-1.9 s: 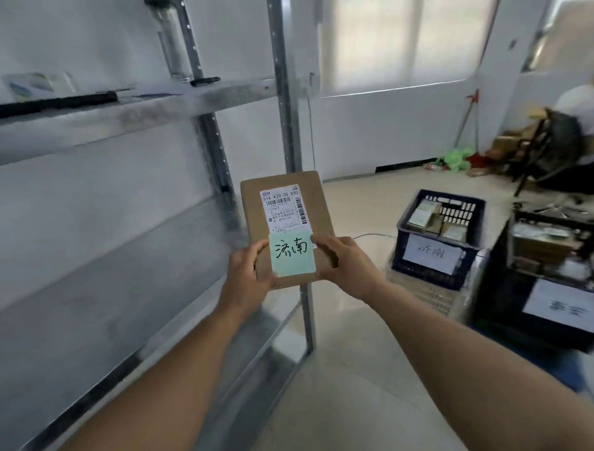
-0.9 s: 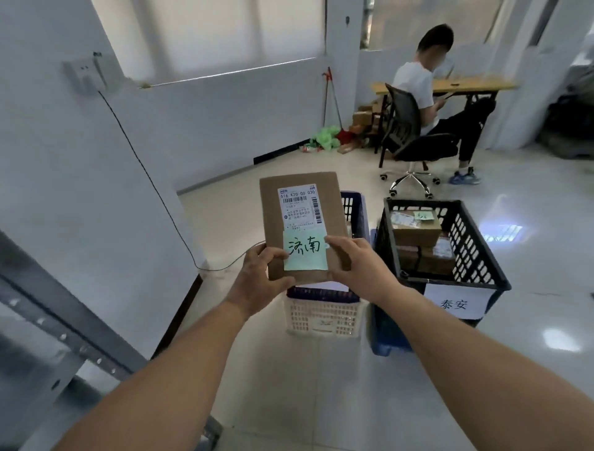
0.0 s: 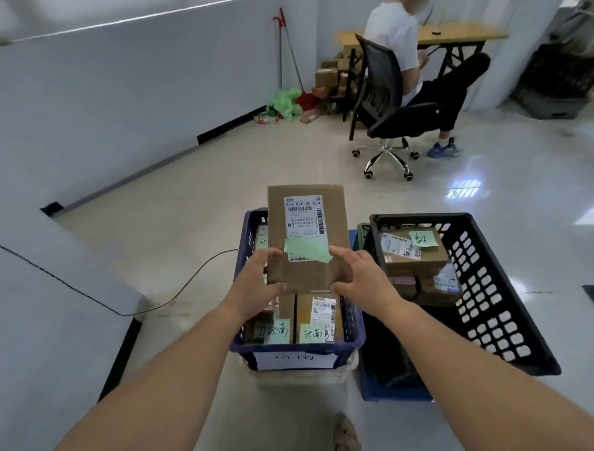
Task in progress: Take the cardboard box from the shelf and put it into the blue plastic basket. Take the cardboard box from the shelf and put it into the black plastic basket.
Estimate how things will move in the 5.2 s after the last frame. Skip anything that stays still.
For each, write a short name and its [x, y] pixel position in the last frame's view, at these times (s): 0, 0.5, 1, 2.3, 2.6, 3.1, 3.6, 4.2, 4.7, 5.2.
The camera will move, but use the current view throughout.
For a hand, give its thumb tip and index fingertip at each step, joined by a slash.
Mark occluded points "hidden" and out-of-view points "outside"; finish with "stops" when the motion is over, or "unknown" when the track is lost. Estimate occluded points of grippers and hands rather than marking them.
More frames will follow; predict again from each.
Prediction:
flat cardboard box with white label and green note: [308, 237] [318, 230] [310, 238] [314, 236] [314, 236] hidden hidden hidden hidden hidden
left hand: [286, 285]/[285, 255] [302, 262]/[301, 242] [298, 262]/[296, 246] [255, 268]/[233, 247] [190, 333]/[151, 315] outside unknown
right hand: [331, 283]/[329, 243] [332, 264]/[333, 237] [322, 265]/[324, 243] [278, 255]/[269, 239] [212, 313]/[194, 288] outside unknown

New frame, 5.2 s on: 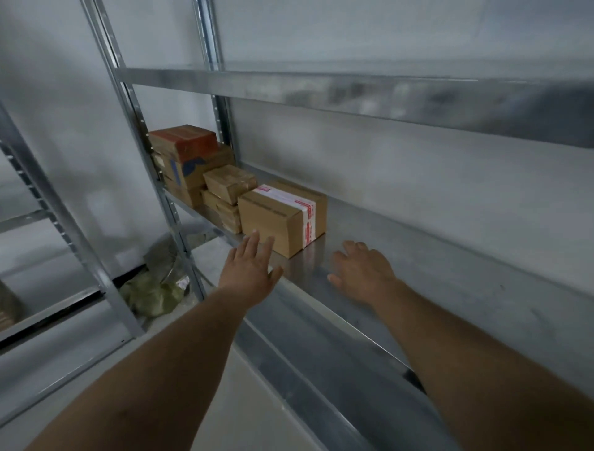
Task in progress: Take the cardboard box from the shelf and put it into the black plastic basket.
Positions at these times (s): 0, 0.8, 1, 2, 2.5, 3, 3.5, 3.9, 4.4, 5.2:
cardboard box with red and white tape: [282, 217] [283, 213] [305, 227] [450, 286] [493, 389] [519, 385] stops
left hand: [283, 260]/[270, 228] [257, 193]/[256, 188] [277, 198]/[275, 198] [403, 230]/[405, 243] [452, 306]/[439, 331] [464, 352]/[503, 328] [468, 345]/[506, 358] [479, 344]/[517, 355] [494, 337]/[531, 346] [531, 372]/[554, 339]
right hand: [329, 271]/[336, 252] [305, 211]/[313, 214] [331, 215]/[343, 223] [516, 338]/[556, 321] outside/[584, 442] [547, 437]/outside [551, 444]/[564, 386] [578, 379]/[578, 390] [575, 386]/[560, 352] [552, 364]/[582, 328]

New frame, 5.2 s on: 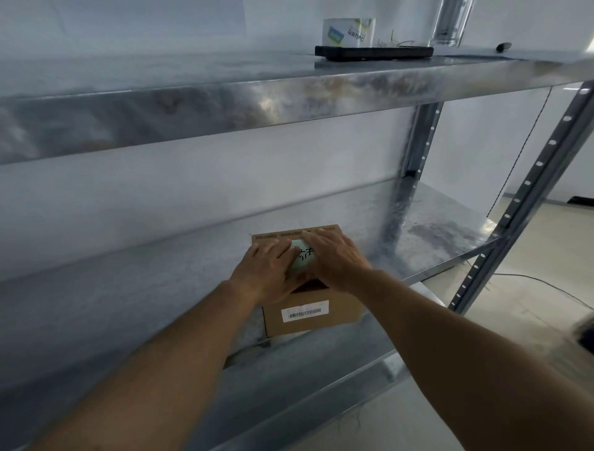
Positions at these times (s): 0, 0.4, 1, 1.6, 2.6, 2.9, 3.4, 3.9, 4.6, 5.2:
cardboard box with red and white tape: [306, 282] [306, 282] [306, 282] [320, 267] outside outside outside outside outside outside
left hand: [307, 272]/[298, 244] [308, 271]/[295, 246] [302, 256]/[297, 249] [305, 285]/[271, 223] outside outside outside outside outside outside
right hand: [308, 258]/[302, 228] [308, 260]/[306, 235] [319, 259]/[322, 263] [350, 288]/[355, 234] outside outside outside outside outside outside

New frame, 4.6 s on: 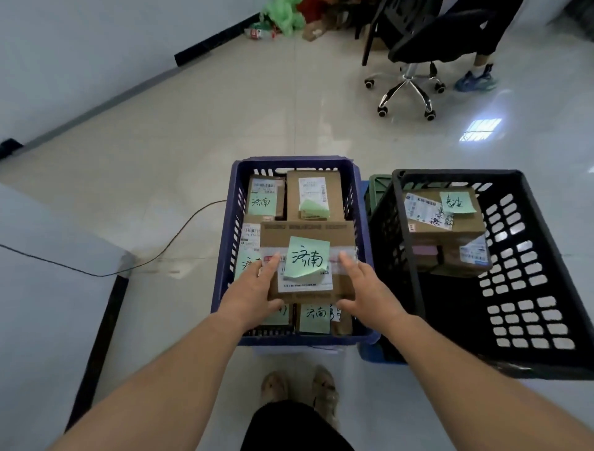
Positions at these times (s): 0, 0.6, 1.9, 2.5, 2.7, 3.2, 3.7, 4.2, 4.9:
left hand: [284, 297]/[276, 246] [292, 301]/[287, 254] [204, 347]/[160, 319] outside unknown
right hand: [334, 300]/[340, 248] [335, 306]/[342, 261] [233, 334]/[219, 299] outside unknown

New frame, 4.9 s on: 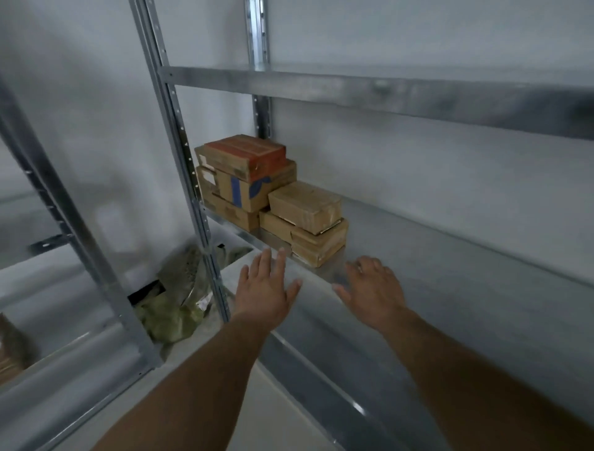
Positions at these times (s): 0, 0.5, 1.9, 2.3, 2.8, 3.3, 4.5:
small narrow cardboard box with clear tape: [304, 206] [306, 206] [337, 208] [333, 218] [422, 267] outside hidden
left hand: [299, 274]/[281, 244] [278, 196]/[276, 187] [307, 180]/[302, 191] [299, 197]/[304, 198] [374, 274]/[377, 248] outside unknown
right hand: [334, 282]/[346, 263] [326, 208]/[345, 210] [371, 199]/[367, 210] [362, 227]/[358, 215] [464, 314]/[474, 290] outside unknown

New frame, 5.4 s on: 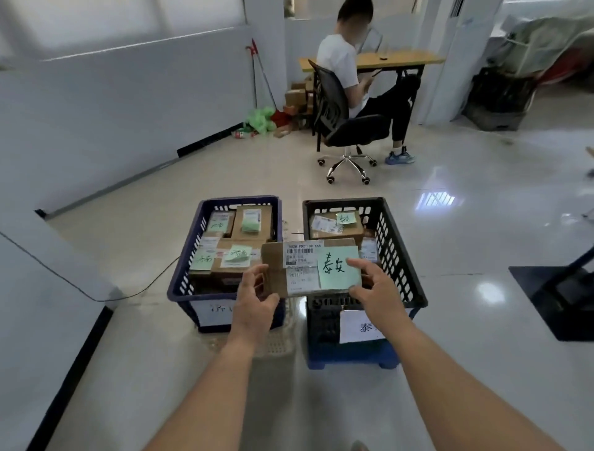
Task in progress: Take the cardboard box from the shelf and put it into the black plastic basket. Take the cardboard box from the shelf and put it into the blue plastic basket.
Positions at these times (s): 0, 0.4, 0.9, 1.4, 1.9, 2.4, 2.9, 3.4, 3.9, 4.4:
small narrow cardboard box with clear tape: [311, 267] [356, 226] [347, 207] [337, 213] [335, 213] [335, 213] [335, 213] hidden hidden hidden
left hand: [276, 294]/[273, 265] [333, 239]/[329, 219] [328, 214]/[325, 203] [321, 217]/[321, 214] [322, 218]/[315, 208] [317, 235]/[299, 223] [266, 283]/[231, 279] outside unknown
right hand: [352, 289]/[346, 259] [388, 241]/[384, 220] [374, 212]/[369, 202] [362, 215]/[357, 209] [358, 219]/[351, 210] [337, 225]/[322, 216] [276, 268]/[250, 259] outside unknown

